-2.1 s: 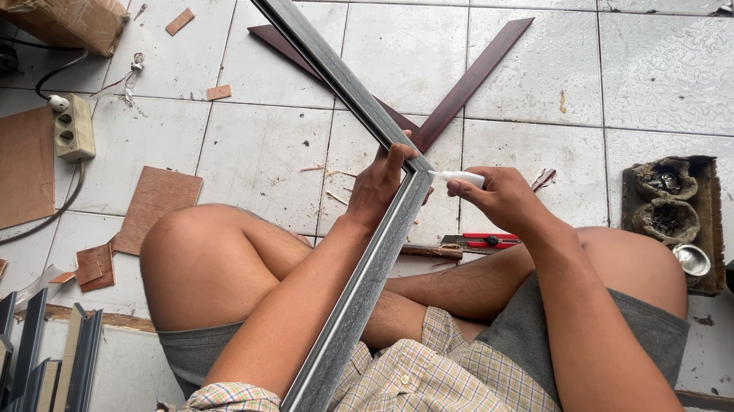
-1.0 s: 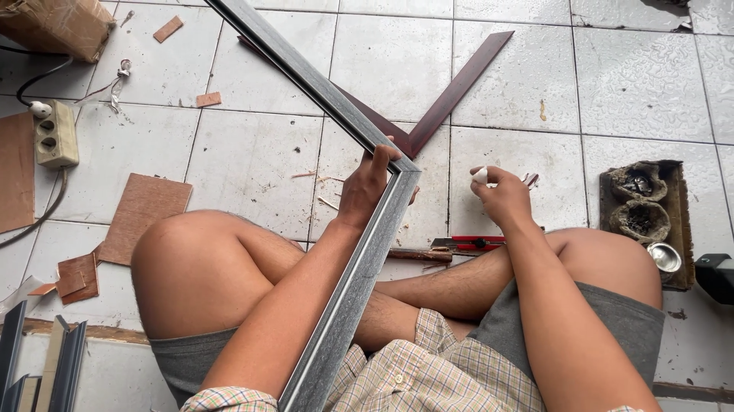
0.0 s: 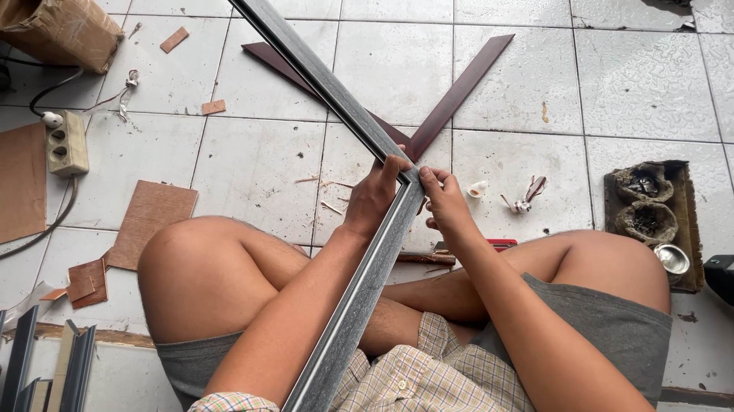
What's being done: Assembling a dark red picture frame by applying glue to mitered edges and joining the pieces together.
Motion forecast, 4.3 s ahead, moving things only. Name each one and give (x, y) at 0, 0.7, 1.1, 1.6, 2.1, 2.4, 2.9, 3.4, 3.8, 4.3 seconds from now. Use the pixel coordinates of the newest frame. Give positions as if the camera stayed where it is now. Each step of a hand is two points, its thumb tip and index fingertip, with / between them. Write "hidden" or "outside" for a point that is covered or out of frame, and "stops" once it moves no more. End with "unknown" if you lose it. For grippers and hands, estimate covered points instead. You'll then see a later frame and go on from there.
dark red L-shaped frame half: (413, 181) (410, 184) (385, 182) (399, 190) (416, 207) (417, 216) (413, 209) (426, 212) (439, 212) (478, 175)
left hand: (408, 189)/(408, 167) (408, 186)/(407, 168) (380, 179)/(384, 168) (399, 202)/(385, 174) (368, 129)/(368, 137) (341, 132)/(364, 142) (326, 138)/(348, 142) (395, 145)/(391, 142) (409, 155)/(406, 166) (369, 133)/(380, 147)
right hand: (421, 165)/(427, 175) (418, 165)/(416, 181) (447, 172)/(432, 207) (404, 189)/(411, 172) (505, 142)/(467, 156) (515, 143)/(459, 154) (400, 190)/(414, 174) (507, 155)/(474, 160) (528, 146)/(492, 152) (412, 183)/(410, 166)

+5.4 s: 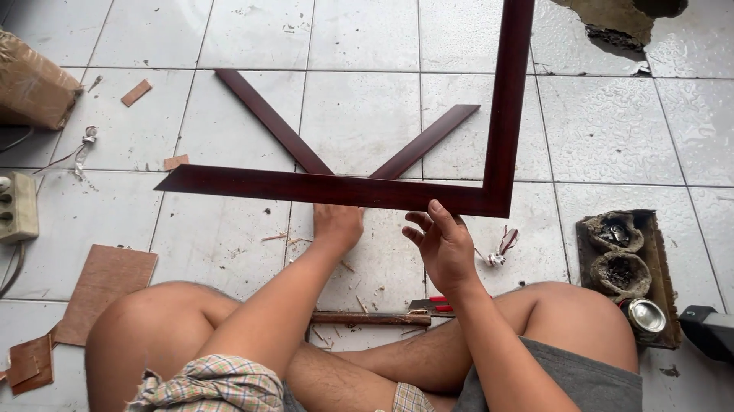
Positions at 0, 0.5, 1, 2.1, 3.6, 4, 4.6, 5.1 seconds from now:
dark red L-shaped frame half: (495, 201) (428, 201) (401, 199) (402, 135) (391, 149) (391, 153) (392, 155) (386, 157)
dark red L-shaped frame half: (327, 172) (222, 235) (222, 235) (234, 230) (206, 237) stops
left hand: (357, 211)/(350, 203) (321, 266)/(318, 263) (335, 252)/(345, 208) (358, 237)/(367, 201) (377, 251)/(351, 217) (380, 249)/(346, 215) (366, 265)/(352, 238) (370, 264)/(354, 241)
right hand: (434, 204)/(427, 200) (404, 207)/(393, 216) (407, 219)/(377, 244) (413, 232)/(421, 208) (403, 238)/(406, 235) (405, 237)/(407, 235) (401, 236)/(404, 235) (394, 235)/(399, 242)

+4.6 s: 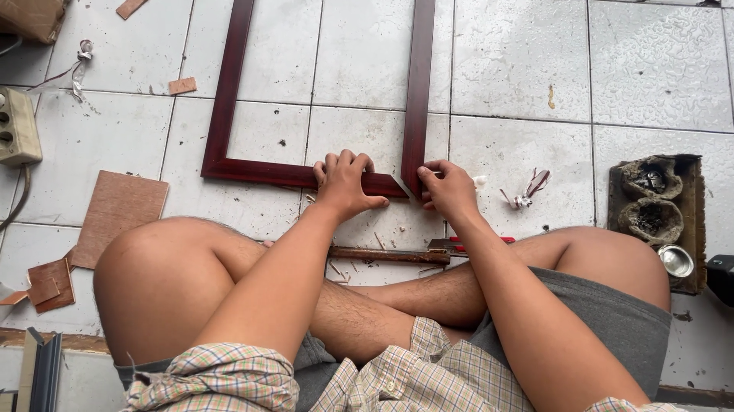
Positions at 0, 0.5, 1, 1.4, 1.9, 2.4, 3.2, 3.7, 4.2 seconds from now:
dark red L-shaped frame half: (419, 80) (413, 82) (413, 84) (412, 83) (413, 86) (414, 86) (412, 91) (407, 94) (405, 99)
left hand: (384, 203)/(369, 174) (388, 202)/(372, 177) (390, 202)/(374, 178) (393, 200)/(387, 176) (396, 199)/(388, 177) (394, 198)/(388, 177) (395, 198)/(388, 175) (393, 201)/(395, 166) (392, 206)/(409, 182)
right hand: (424, 172)/(425, 172) (417, 171)/(420, 179) (412, 169)/(419, 183) (409, 169)/(418, 187) (404, 169)/(420, 192) (400, 166)/(420, 191) (399, 169)/(417, 190) (399, 181)/(413, 200) (421, 206)/(418, 222)

